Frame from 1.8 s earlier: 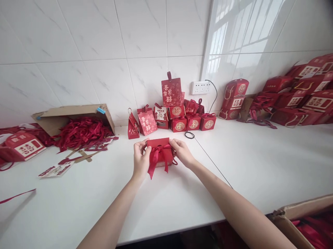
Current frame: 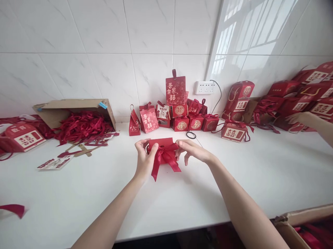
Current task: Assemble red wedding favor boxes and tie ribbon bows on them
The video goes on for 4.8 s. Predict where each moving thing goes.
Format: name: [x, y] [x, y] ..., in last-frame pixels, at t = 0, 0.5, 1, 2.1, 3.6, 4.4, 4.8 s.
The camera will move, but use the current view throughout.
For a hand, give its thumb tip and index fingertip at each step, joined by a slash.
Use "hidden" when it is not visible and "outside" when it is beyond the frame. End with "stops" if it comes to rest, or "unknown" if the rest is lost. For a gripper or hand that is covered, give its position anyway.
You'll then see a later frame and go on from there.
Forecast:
red favor box with gold emblem and ribbon bow: [162, 151] [162, 151] [164, 155] [163, 160] [165, 161] [166, 160] [178, 159]
left hand: [156, 143]/[147, 143] [152, 145]/[149, 153] [152, 142]/[154, 140] [157, 146]/[157, 145] [159, 149]/[152, 156] [157, 150]/[154, 155] [162, 162]/[153, 160]
right hand: [175, 143]/[175, 152] [171, 143]/[176, 152] [173, 145]/[178, 152] [171, 148]/[175, 155] [173, 149]/[178, 154] [172, 167]/[168, 136] [184, 173]/[185, 145]

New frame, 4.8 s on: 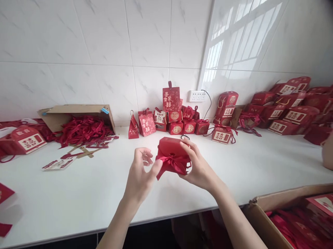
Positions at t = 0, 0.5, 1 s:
red favor box with gold emblem and ribbon bow: [173, 156] [196, 190] [265, 225]
left hand: [160, 157]/[153, 157] [196, 231]/[213, 243] [195, 174]/[190, 174]
right hand: [178, 168]/[178, 143] [197, 206]/[220, 179] [302, 248]/[286, 206]

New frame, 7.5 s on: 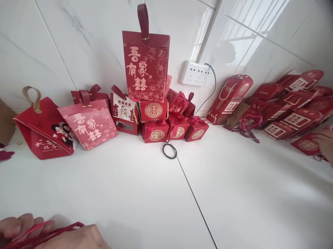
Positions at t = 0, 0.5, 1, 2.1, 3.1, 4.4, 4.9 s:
black elastic ring: [170, 151] [173, 149] [147, 157] [158, 153] [158, 153] [158, 153] [211, 172]

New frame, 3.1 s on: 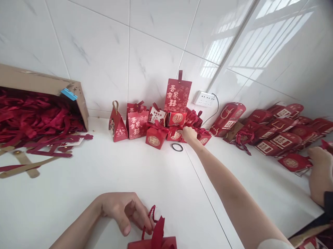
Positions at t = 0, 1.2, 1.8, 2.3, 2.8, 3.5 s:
red favor box with white label and ribbon bow: [153, 243] outside outside outside stops
black elastic ring: [177, 147] [177, 147] [211, 156] [191, 163] [182, 157] [173, 149]
left hand: outside/[151, 227] [130, 235]/[152, 226] [133, 225]/[151, 220] [145, 215]/[158, 224] [138, 216]/[152, 221] [140, 218]/[153, 222]
right hand: [178, 130]/[182, 132] [175, 141]/[177, 142] [217, 152]/[207, 149] [190, 166]/[189, 166] [196, 152]/[193, 149] [164, 172]/[161, 168]

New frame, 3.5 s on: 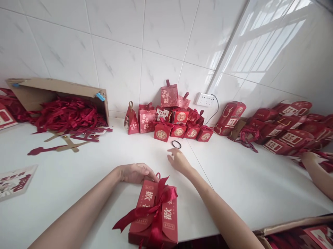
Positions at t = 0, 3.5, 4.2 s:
right hand: [168, 156]/[165, 154] [173, 159]/[172, 162] [189, 160]/[181, 156]

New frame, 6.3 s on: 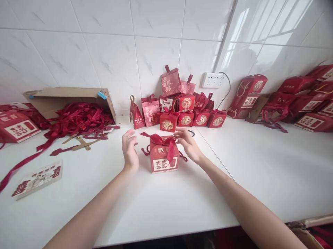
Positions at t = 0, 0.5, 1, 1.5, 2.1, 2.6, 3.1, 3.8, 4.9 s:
red favor box with white label and ribbon bow: [164, 155] [164, 159] [164, 156] [162, 157] [163, 158] [163, 161] [164, 160] [165, 163] [168, 162]
left hand: [135, 141]/[135, 134] [151, 145]/[151, 146] [140, 147]/[143, 139] [147, 151]/[156, 160] [160, 150]/[164, 147] [160, 150]/[164, 148] [159, 150]/[164, 148] [159, 147]/[157, 139] [160, 143]/[151, 153]
right hand: [177, 141]/[174, 134] [170, 153]/[172, 151] [178, 154]/[182, 161] [159, 163]/[157, 156] [184, 139]/[179, 138] [190, 127]/[191, 129] [202, 121]/[197, 127] [174, 151]/[174, 146] [176, 147]/[182, 152]

